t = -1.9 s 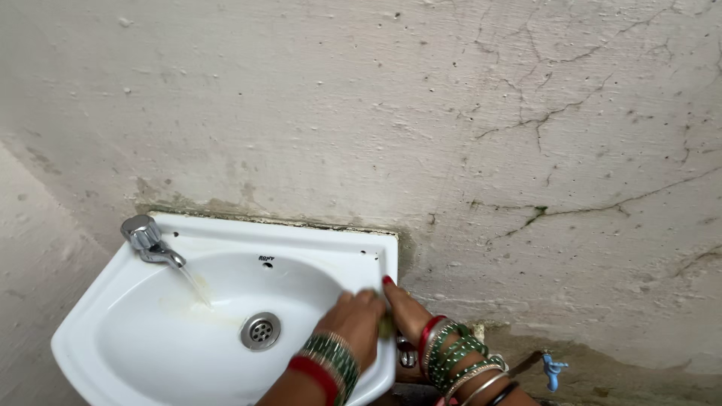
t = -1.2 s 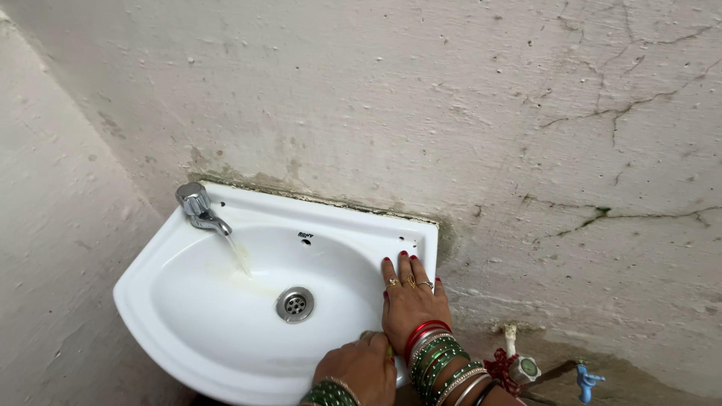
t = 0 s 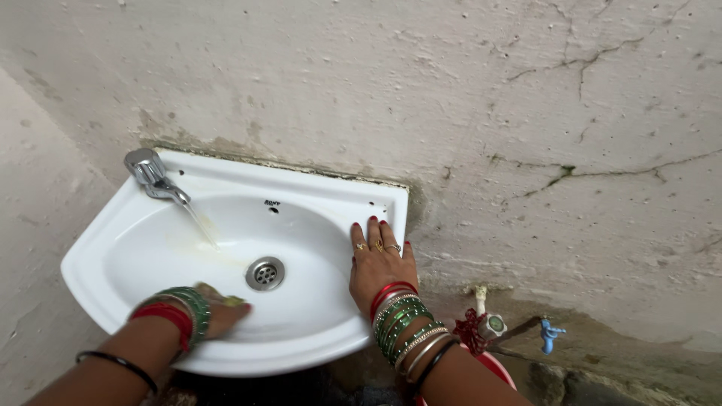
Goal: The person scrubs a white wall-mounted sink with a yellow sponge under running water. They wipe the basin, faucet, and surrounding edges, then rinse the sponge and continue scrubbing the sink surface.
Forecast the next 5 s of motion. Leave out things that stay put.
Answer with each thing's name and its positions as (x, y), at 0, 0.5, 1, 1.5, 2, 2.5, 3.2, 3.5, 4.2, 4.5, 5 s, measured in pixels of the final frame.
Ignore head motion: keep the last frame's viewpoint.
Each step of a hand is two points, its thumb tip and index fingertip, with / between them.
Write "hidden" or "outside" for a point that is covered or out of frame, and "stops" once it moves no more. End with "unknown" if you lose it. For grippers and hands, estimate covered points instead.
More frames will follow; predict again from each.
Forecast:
yellow-green scrub sponge: (223, 301) (164, 315) (227, 364) (202, 337) (109, 269) (108, 245) (102, 227) (78, 254) (202, 223) (196, 225) (209, 205)
left hand: (247, 307)/(236, 308) (151, 327)/(165, 301) (203, 363)/(226, 341) (180, 357)/(197, 337) (106, 283)/(111, 254) (104, 261)/(114, 226) (96, 251)/(105, 212) (59, 279)/(83, 239) (189, 235)/(206, 212) (189, 274)/(200, 235) (209, 251)/(220, 208)
right hand: (361, 259)/(359, 224) (357, 262)/(356, 224) (340, 283)/(359, 232) (273, 325)/(311, 315) (179, 334)/(235, 342) (175, 329)/(239, 345) (182, 339)/(238, 336) (209, 332)/(244, 308) (316, 273)/(323, 213) stops

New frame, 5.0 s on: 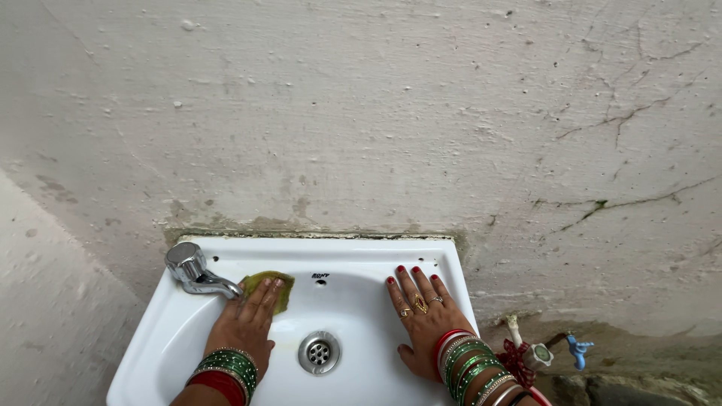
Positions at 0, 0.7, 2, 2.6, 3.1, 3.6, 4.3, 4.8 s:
yellow-green scrub sponge: (267, 291) (234, 356) (289, 354) (260, 352) (275, 344) (318, 322) (251, 379) (382, 388)
left hand: (278, 343)/(278, 292) (272, 391)/(250, 365) (313, 393)/(296, 355) (288, 390)/(281, 356) (320, 392)/(306, 358) (341, 363)/(329, 326) outside/(260, 397) outside/(362, 390)
right hand: (402, 348)/(393, 279) (402, 342)/(395, 276) (399, 338)/(392, 274) (399, 336)/(393, 274) (400, 335)/(392, 271) (399, 337)/(391, 272) (400, 334)/(393, 270) (396, 330)/(389, 268)

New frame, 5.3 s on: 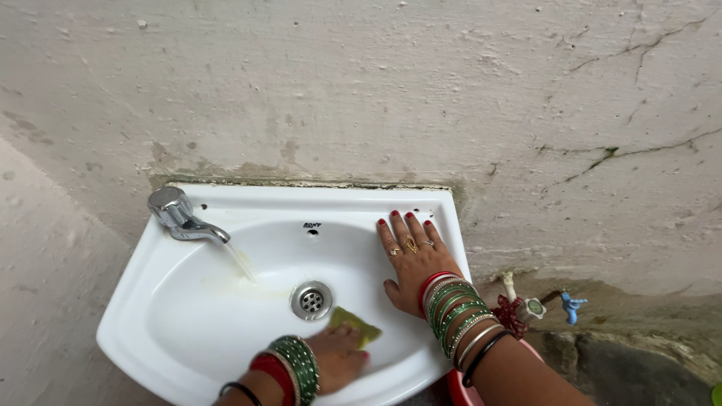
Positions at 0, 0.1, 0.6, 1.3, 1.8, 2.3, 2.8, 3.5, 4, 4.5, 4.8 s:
yellow-green scrub sponge: (352, 328) (315, 317) (290, 308) (290, 308) (290, 308) (290, 308) (290, 308) (275, 315) (172, 210) (172, 192) (172, 195)
left hand: (358, 355)/(353, 332) (313, 341)/(330, 320) (219, 250)/(234, 240) (239, 259)/(244, 249) (143, 160)/(165, 149) (176, 207)/(163, 199) (182, 210)/(170, 197) (174, 202)/(170, 181) (155, 207)/(165, 186) (150, 212)/(176, 168) (185, 201)/(179, 201)
right hand: (389, 282)/(383, 221) (391, 282)/(386, 220) (393, 286)/(390, 221) (392, 292)/(389, 225) (391, 297)/(384, 225) (354, 275)/(368, 225) (193, 241)/(208, 234) (282, 318)/(280, 304) (174, 218)/(159, 185) (213, 252)/(220, 232) (213, 272)/(222, 235)

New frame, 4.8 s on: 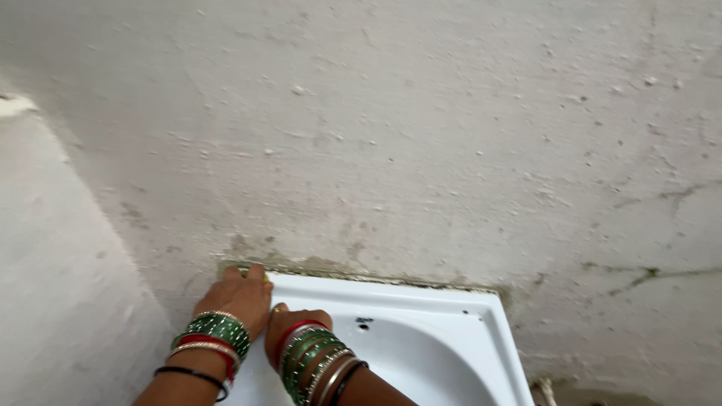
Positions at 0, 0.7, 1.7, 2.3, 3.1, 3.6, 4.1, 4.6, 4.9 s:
yellow-green scrub sponge: (248, 274) (255, 282) (254, 326) (280, 332) (259, 318) (270, 318) (283, 326) (302, 335) (265, 335)
left hand: (265, 285)/(256, 281) (266, 305)/(259, 298) (266, 345)/(257, 312) (265, 331)/(282, 298) (251, 315)/(256, 299) (255, 322)/(269, 299) (267, 320)/(284, 299) (293, 356)/(301, 352) (255, 352)/(269, 329)
right hand: (282, 356)/(289, 317) (280, 337)/(292, 320) (273, 336)/(287, 310) (281, 326)/(290, 320) (276, 331)/(289, 319) (286, 342)/(290, 317) (309, 332)/(298, 281) (312, 322)/(300, 279) (315, 319)/(298, 275)

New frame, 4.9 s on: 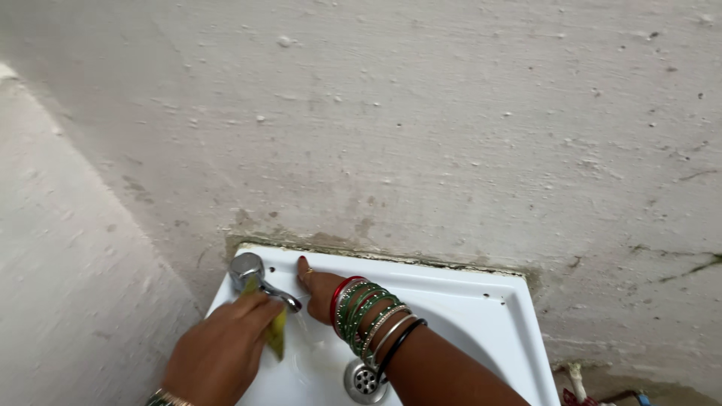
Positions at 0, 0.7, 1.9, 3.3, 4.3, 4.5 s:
yellow-green scrub sponge: (267, 319) (247, 265) (241, 330) (351, 376) stops
left hand: (258, 337)/(273, 313) (263, 265)/(261, 237) (221, 345)/(240, 318) (292, 311)/(303, 306) (247, 271)/(254, 268) (270, 305)/(279, 308)
right hand: (320, 304)/(303, 256) (278, 304)/(289, 294) (279, 307)/(290, 288) (341, 292)/(357, 301) (312, 277)/(331, 284) (318, 275)/(337, 285)

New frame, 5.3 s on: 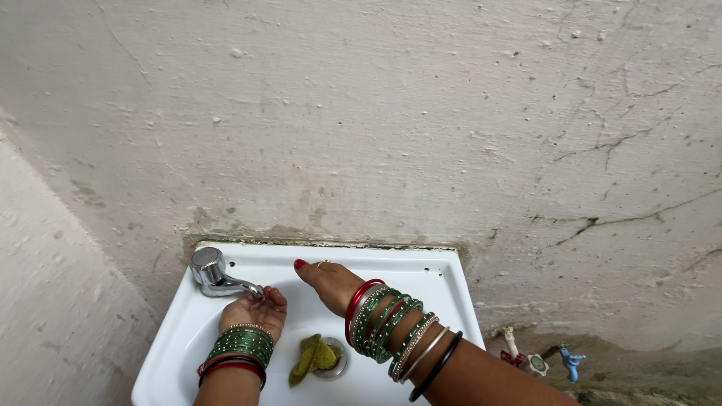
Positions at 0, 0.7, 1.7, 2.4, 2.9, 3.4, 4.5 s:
left hand: (252, 295)/(261, 291) (206, 198)/(222, 194) (239, 306)/(249, 303) (249, 295)/(256, 290) (280, 264)/(291, 260) (243, 300)/(252, 292) (247, 300)/(256, 292)
right hand: (298, 262)/(312, 277) (292, 216)/(288, 243) (304, 243)/(307, 268) (419, 328)/(417, 277) (424, 334)/(415, 281) (422, 332)/(415, 279) (431, 331)/(417, 278)

